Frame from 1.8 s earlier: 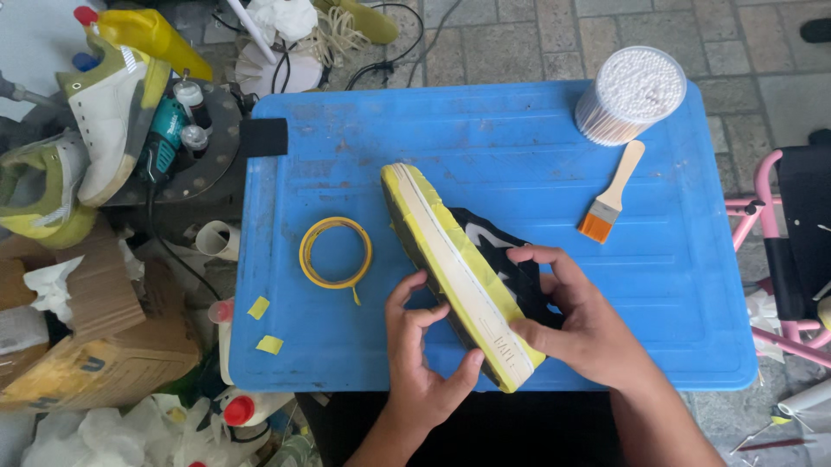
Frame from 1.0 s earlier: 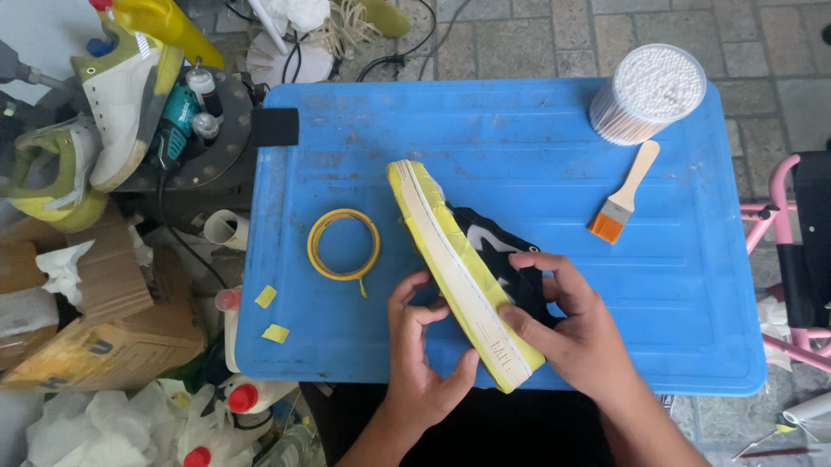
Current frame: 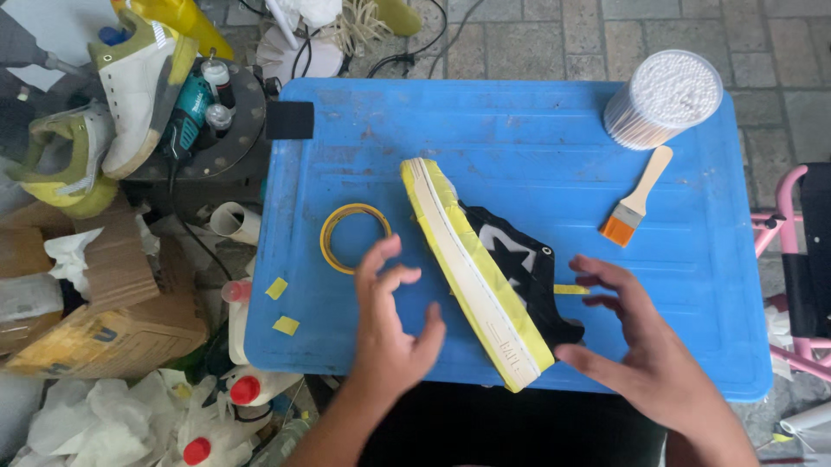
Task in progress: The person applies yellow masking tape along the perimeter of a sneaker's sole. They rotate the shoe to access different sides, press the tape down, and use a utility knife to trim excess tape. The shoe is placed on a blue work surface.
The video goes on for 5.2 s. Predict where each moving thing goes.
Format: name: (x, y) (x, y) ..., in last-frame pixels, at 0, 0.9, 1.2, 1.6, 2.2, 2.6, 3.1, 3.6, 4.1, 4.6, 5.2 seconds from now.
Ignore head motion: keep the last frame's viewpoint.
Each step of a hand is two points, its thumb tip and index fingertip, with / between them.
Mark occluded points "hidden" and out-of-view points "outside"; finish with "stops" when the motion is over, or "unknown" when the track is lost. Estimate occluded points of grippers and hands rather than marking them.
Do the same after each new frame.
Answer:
black sneaker with yellow-taped sole: (488, 275) (485, 274) (487, 274) (487, 272) (527, 268) (502, 265) (493, 285) (513, 287) (512, 289) (493, 263) (488, 266)
small knife blade wrapped in yellow tape: (570, 289) (570, 289) (570, 289) (570, 289) hidden hidden hidden hidden (646, 283) (571, 292) (535, 295)
left hand: (432, 303)/(413, 271) (501, 359)/(514, 291) (508, 380)/(523, 275) (501, 397)/(499, 309) (475, 304)/(512, 241) (432, 292)/(461, 222) (459, 331)/(446, 256) (464, 331)/(512, 276) (466, 354)/(493, 279) (475, 302)/(490, 281) (483, 298)/(472, 273)
right hand: (563, 354)/(579, 266) (518, 333)/(549, 274) (520, 336)/(549, 271) (558, 328)/(557, 271) (617, 263)/(599, 247) (597, 259)/(556, 252) (607, 270)/(595, 260) (569, 312)/(584, 287) (659, 299)/(667, 291) (578, 301)/(575, 284) (546, 309)/(553, 290)

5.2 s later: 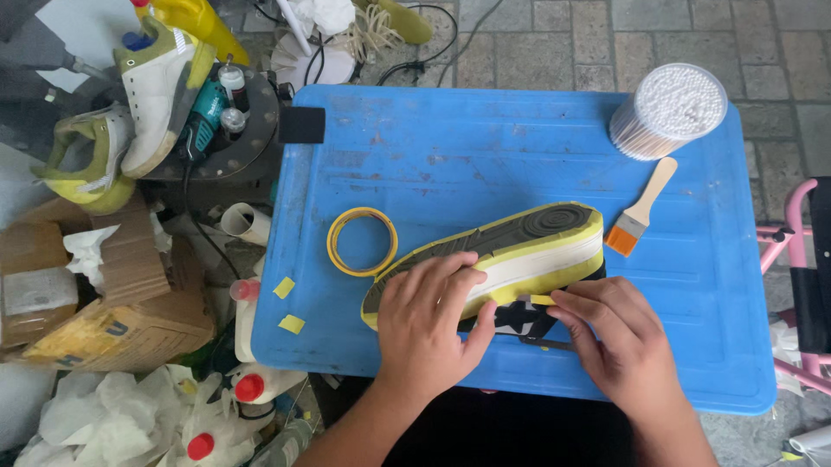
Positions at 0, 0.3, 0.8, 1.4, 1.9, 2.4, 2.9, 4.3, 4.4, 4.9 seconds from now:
black sneaker with yellow-taped sole: (493, 270) (493, 267) (494, 269) (494, 269) (496, 268) (491, 260) (498, 249) stops
small knife blade wrapped in yellow tape: (539, 300) (514, 297) (511, 298) (530, 289) (513, 311) (522, 284) (512, 290) (511, 301) (509, 302) (527, 295)
left hand: (488, 301)/(477, 276) (489, 306)/(479, 267) (489, 309)/(482, 257) (483, 303)/(484, 254) (476, 305)/(486, 256) (484, 308)/(461, 262) (478, 326)/(461, 268) (486, 330)/(468, 272) stops
right hand: (552, 314)/(559, 295) (539, 314)/(529, 297) (536, 314)/(521, 291) (554, 302)/(544, 284) (519, 331)/(529, 313) (525, 298)/(532, 279) (518, 303)/(519, 285) (511, 313)/(513, 296) (513, 313)/(512, 299) (533, 309)/(529, 289)

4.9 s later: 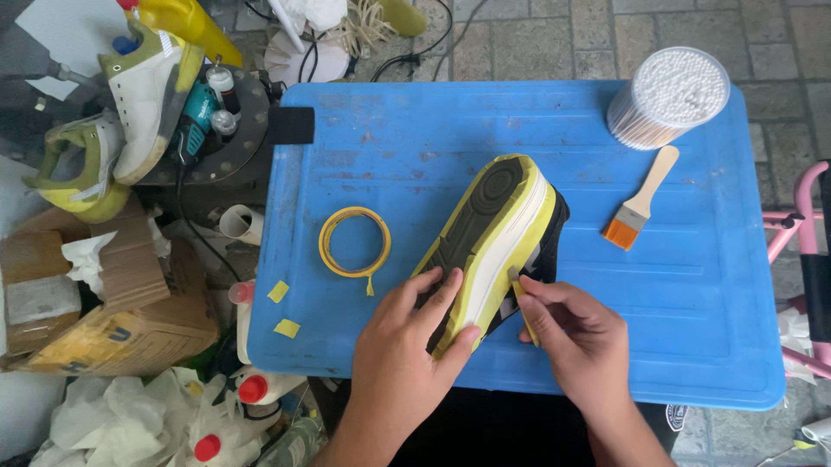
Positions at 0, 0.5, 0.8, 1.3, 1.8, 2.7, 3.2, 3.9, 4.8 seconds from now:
black sneaker with yellow-taped sole: (492, 248) (492, 248) (491, 246) (476, 250) (472, 260) (477, 257) (482, 254) (491, 249) (483, 242)
small knife blade wrapped in yellow tape: (519, 292) (507, 290) (518, 294) (538, 284) (512, 281) (511, 272) (554, 270) (583, 265) (602, 267)
roll of yellow masking tape: (355, 241) (355, 241) (355, 241) (333, 217) stops
left hand: (476, 329)/(456, 270) (476, 328)/(456, 269) (461, 322)/(454, 262) (413, 275)/(447, 227) (467, 277)/(452, 230) (468, 272)/(457, 225) (469, 271)/(460, 223) (470, 267)/(463, 221) (563, 324)/(561, 189)
right hand: (525, 306)/(522, 286) (510, 307)/(509, 295) (529, 315)/(527, 299) (554, 296)/(560, 287) (526, 297)/(525, 288) (527, 289)/(529, 274) (568, 286)/(571, 273) (600, 274)/(603, 264) (604, 271)/(616, 264)

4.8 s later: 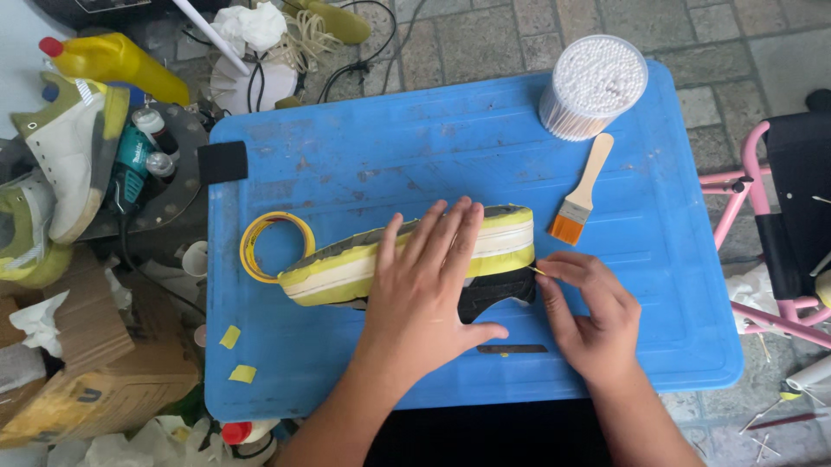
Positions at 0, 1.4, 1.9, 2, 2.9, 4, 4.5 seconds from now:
black sneaker with yellow-taped sole: (410, 263) (405, 263) (403, 264) (404, 265) (402, 279) stops
small knife blade wrapped in yellow tape: (538, 271) (500, 264) (489, 265) (489, 265) (511, 286) stops
left hand: (502, 335)/(475, 203) (499, 306)/(476, 215) (497, 307)/(475, 214) (496, 307)/(476, 215) (484, 326)/(463, 238) stops
right hand: (540, 275)/(549, 267) (520, 283)/(511, 264) (521, 281)/(502, 262) (523, 278)/(503, 262) (527, 296)/(526, 284) stops

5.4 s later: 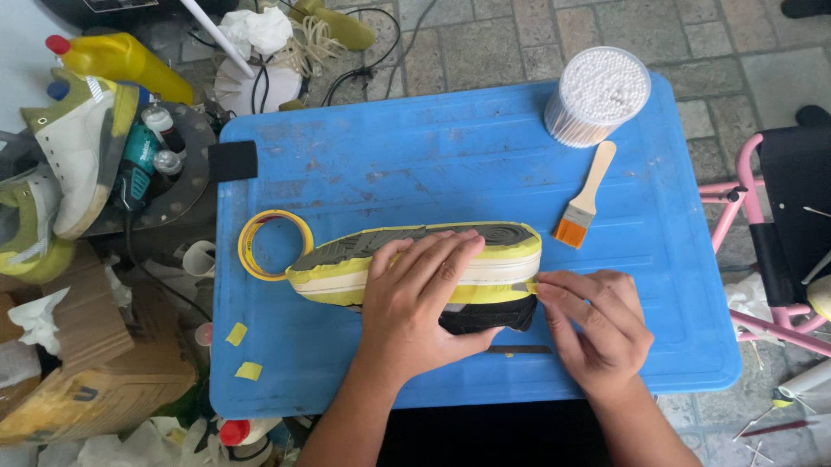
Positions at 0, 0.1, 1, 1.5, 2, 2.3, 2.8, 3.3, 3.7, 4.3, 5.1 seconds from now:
black sneaker with yellow-taped sole: (418, 275) (419, 274) (435, 313) (431, 361) (423, 356) (423, 354) (423, 359) (428, 378) (495, 465) outside outside
small knife blade wrapped in yellow tape: (527, 287) (528, 286) (537, 319) (520, 365) (516, 356) (518, 351) (521, 345) (521, 347) (533, 354) (545, 456) (549, 450)
left hand: (496, 327)/(478, 239) (495, 327)/(479, 239) (493, 360)/(479, 275) (491, 404)/(456, 322) (484, 400)/(446, 321) (481, 397)/(443, 318) (479, 400)/(438, 320) (477, 421)/(429, 330) outside/(434, 392) outside/(530, 403) outside/(532, 405)
right hand: (540, 295)/(545, 285) (539, 294)/(545, 283) (543, 332)/(553, 320) (529, 376)/(540, 367) (525, 367)/(534, 357) (524, 363)/(535, 353) (527, 357)/(535, 343) (533, 358)/(536, 347) (544, 367)/(540, 354) outside/(568, 448) outside/(575, 438)

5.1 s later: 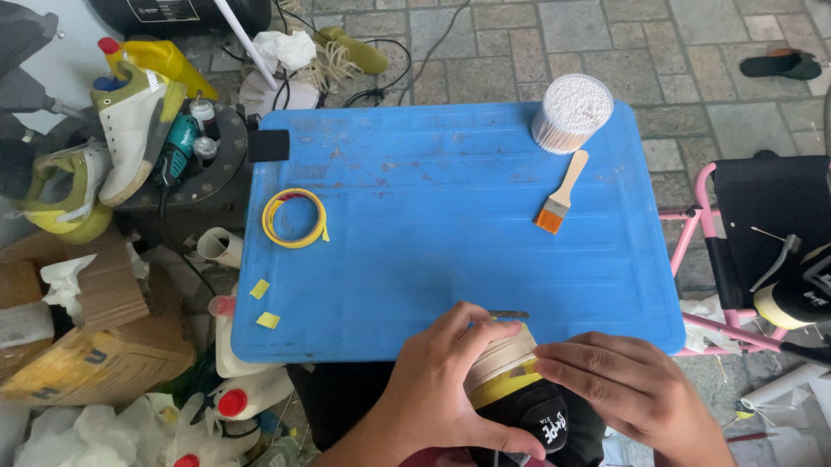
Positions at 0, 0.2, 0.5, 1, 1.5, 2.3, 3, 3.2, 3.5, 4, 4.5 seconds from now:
black sneaker with yellow-taped sole: (512, 387) (513, 386) (514, 385) (510, 384) (512, 382) (507, 381) (490, 385) (490, 385) (486, 384) (483, 382) (471, 382)
small knife blade wrapped in yellow tape: (526, 368) (531, 365) (537, 363) (525, 356) (526, 358) (519, 361) (518, 363) (529, 360) (506, 355) (500, 353) (494, 361)
left hand: (541, 455)/(512, 327) (541, 456)/(509, 328) (537, 457)/(509, 330) (533, 459)/(510, 324) (536, 452)/(508, 327) (527, 453)/(510, 320) (503, 436)/(485, 331) (500, 435)/(485, 330) (497, 436)/(482, 329) (495, 434)/(481, 327) (488, 406)/(468, 325)
right hand: (569, 395)/(547, 354) (576, 389)/(553, 350) (573, 377)/(558, 348) (552, 364)/(538, 345) (556, 375)/(541, 347) (551, 381)/(536, 349) (551, 379)/(536, 353) (554, 367)/(542, 350) (536, 368)/(523, 348) (531, 365)/(516, 347) (527, 379)/(513, 353)

